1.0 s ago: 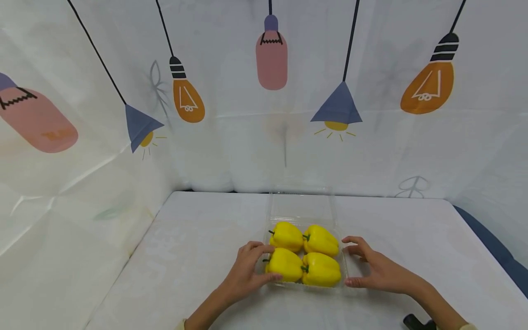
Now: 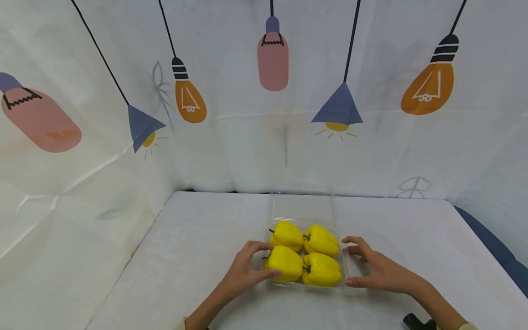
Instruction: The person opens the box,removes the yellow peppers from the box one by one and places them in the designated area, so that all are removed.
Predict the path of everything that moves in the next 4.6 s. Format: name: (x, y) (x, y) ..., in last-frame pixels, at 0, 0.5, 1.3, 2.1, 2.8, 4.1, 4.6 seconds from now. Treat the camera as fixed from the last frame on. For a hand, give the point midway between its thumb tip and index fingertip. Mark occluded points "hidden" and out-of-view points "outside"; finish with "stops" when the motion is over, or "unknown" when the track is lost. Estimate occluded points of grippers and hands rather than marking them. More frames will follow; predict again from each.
yellow bell pepper: (285, 263) (284, 263) (283, 261) (275, 254) (266, 248) (245, 234) (241, 233)
left hand: (279, 262) (276, 260) (275, 256) (265, 251) (255, 246) (233, 233) (231, 230)

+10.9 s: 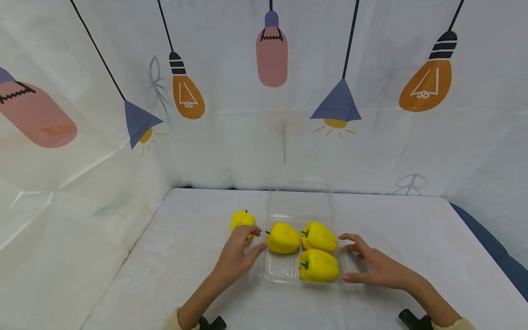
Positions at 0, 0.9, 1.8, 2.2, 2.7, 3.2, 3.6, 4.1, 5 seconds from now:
left hand: (264, 242) (281, 251) (298, 261) (303, 263) (310, 265) (315, 267) (318, 268) stops

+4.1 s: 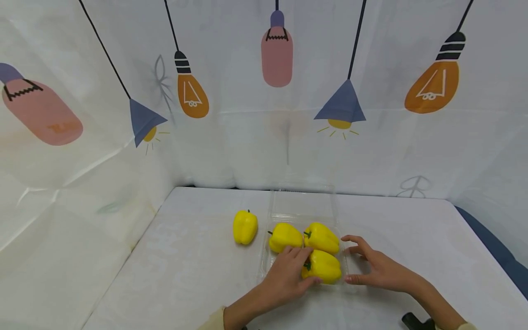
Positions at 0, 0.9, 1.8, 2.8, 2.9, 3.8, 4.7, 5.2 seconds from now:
yellow bell pepper: (322, 267) (322, 266) (321, 266) (322, 264) (322, 264) (320, 264) (305, 258) (296, 255)
left hand: (321, 268) (322, 269) (319, 270) (317, 262) (316, 262) (313, 261) (297, 257) (287, 254)

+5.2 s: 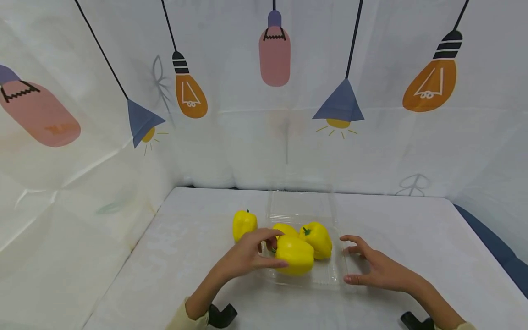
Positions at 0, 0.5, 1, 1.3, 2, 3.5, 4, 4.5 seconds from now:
yellow bell pepper: (295, 255) (282, 252) (267, 247) (260, 244) (244, 239) (215, 227) stops
left hand: (285, 254) (273, 250) (259, 246) (251, 244) (233, 239) (205, 227) stops

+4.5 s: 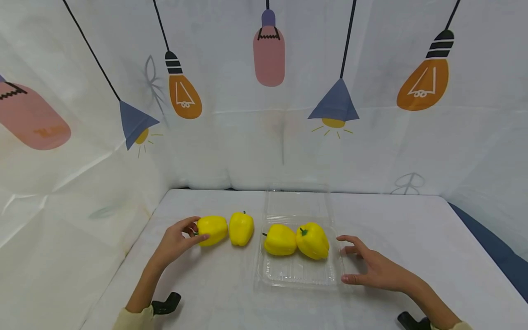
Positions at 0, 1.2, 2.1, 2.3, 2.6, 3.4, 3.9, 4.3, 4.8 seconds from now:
left hand: (203, 230) (203, 230) (197, 226) (198, 226) (198, 225) (198, 223) (208, 225) (223, 227) (240, 233)

